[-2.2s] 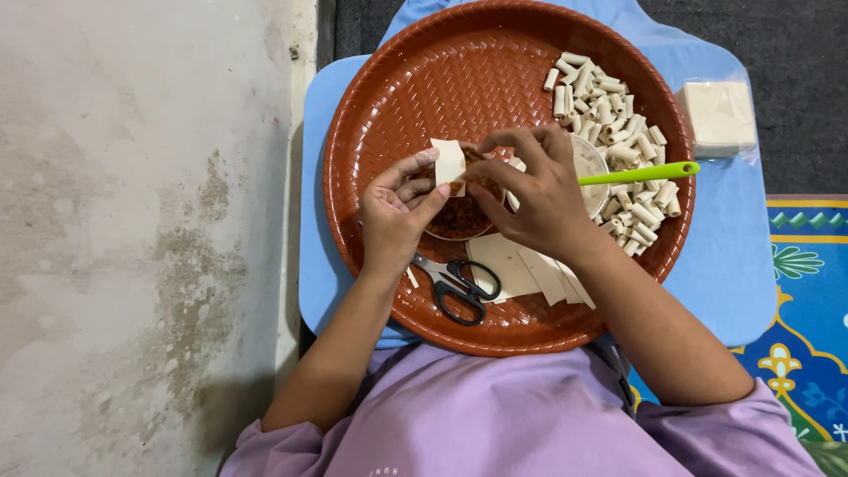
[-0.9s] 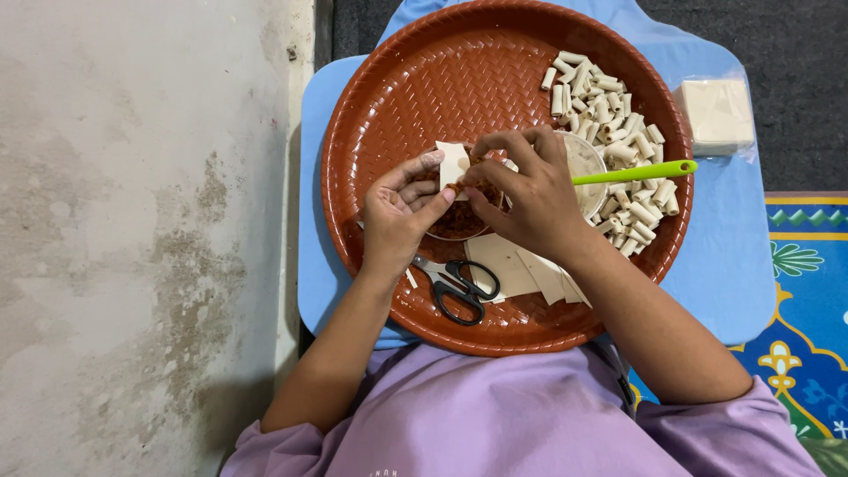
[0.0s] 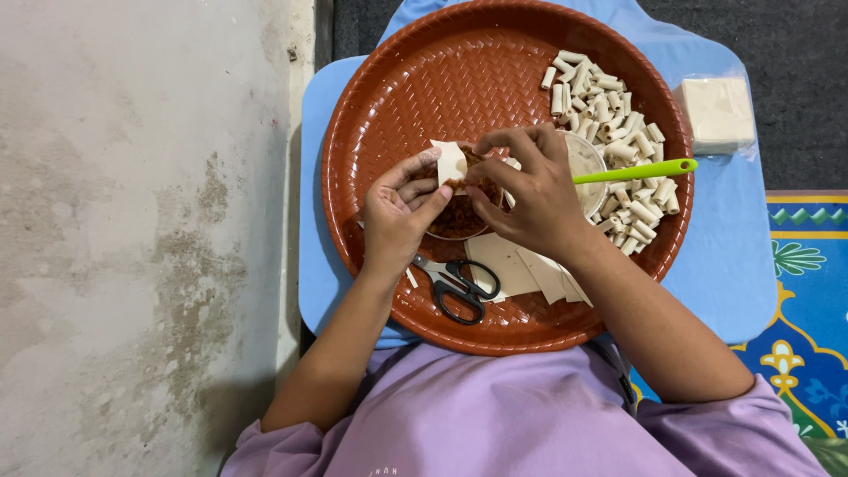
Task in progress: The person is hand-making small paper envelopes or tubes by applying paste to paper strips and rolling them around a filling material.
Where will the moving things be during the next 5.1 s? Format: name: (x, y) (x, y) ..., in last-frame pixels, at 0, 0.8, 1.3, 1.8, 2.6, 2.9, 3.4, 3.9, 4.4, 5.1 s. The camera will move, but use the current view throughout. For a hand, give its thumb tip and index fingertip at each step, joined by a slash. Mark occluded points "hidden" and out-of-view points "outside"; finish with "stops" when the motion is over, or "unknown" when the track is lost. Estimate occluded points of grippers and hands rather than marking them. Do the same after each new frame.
right hand: (472, 183)/(475, 181) (479, 180)/(476, 176) (474, 181)/(473, 179) (474, 185)/(470, 183) (465, 181)/(468, 189) (467, 181)/(471, 194) (478, 193)/(476, 192) (471, 172)/(460, 173) (468, 181)/(470, 179) (480, 179)/(487, 174)

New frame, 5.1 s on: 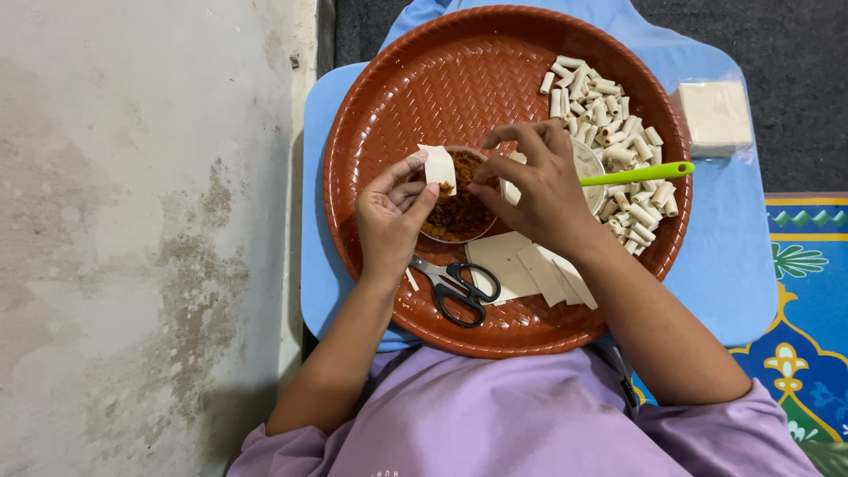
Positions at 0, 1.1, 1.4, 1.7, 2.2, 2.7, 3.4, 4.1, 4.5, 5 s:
small cream wrapper strip: (439, 168) (425, 163) (434, 157) (440, 156) (450, 161) (455, 165) stops
left hand: (437, 186)/(421, 158) (424, 183)/(405, 154) (430, 178)/(409, 147) (438, 176)/(416, 147) (450, 187)/(430, 156) (452, 186)/(435, 155) (451, 182)/(434, 155) (460, 198)/(442, 160) (465, 196)/(450, 163) (457, 188)/(442, 160)
right hand: (478, 183)/(484, 178) (464, 180)/(473, 184) (480, 178)/(465, 164) (462, 181)/(467, 168) (461, 191)/(468, 181) (468, 180)/(469, 184) (462, 184)/(468, 181) (470, 184)/(474, 180) stops

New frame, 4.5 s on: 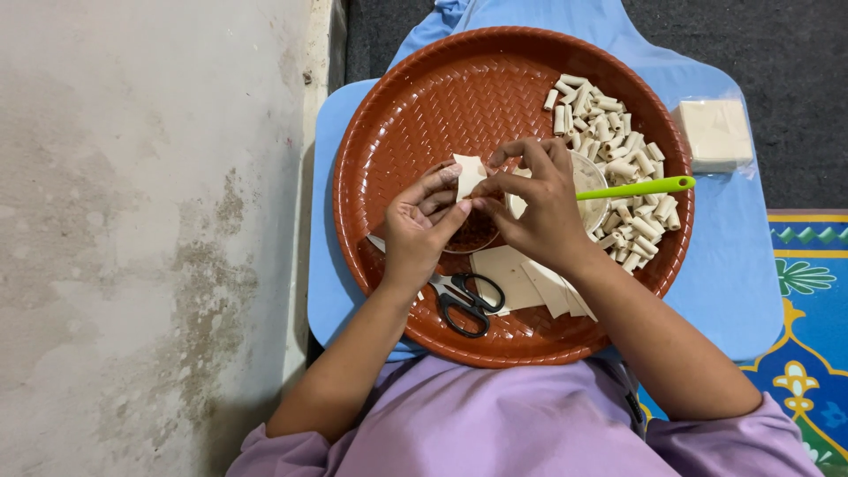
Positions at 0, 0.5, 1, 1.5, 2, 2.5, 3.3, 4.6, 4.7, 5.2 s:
left hand: (471, 203)/(456, 171) (463, 195)/(449, 168) (457, 196)/(441, 167) (462, 201)/(456, 181) (467, 199)/(463, 187) (463, 200)/(462, 189) (463, 197)/(459, 191) (456, 194)/(438, 172) (456, 194)/(436, 170) (465, 202)/(417, 165)
right hand: (475, 199)/(483, 195) (476, 195)/(477, 192) (482, 184)/(484, 200) (482, 182)/(488, 197) (476, 183)/(483, 194) (475, 191)/(481, 196) (479, 192)/(479, 195) (479, 190)/(478, 196) (479, 191)/(480, 197) (462, 212)/(470, 196)

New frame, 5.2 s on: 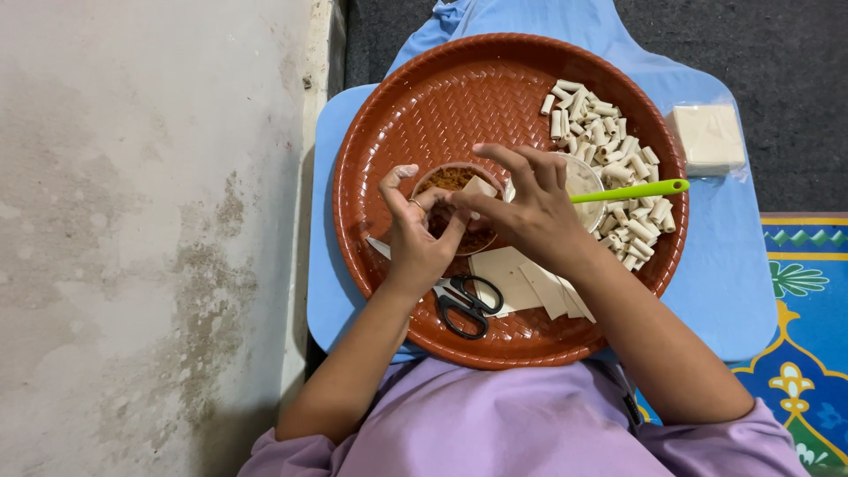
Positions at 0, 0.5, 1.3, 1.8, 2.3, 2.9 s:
small cream wrapper strip: (476, 192) (460, 209) (464, 187) stops
left hand: (463, 205)/(416, 169) (472, 210)/(425, 165) (460, 203)/(440, 170) (459, 201)/(446, 193) (455, 197)/(449, 191) (466, 201)/(462, 189)
right hand: (460, 215)/(468, 198) (471, 218)/(467, 192) (471, 202)/(480, 206) (481, 192)/(480, 200) stops

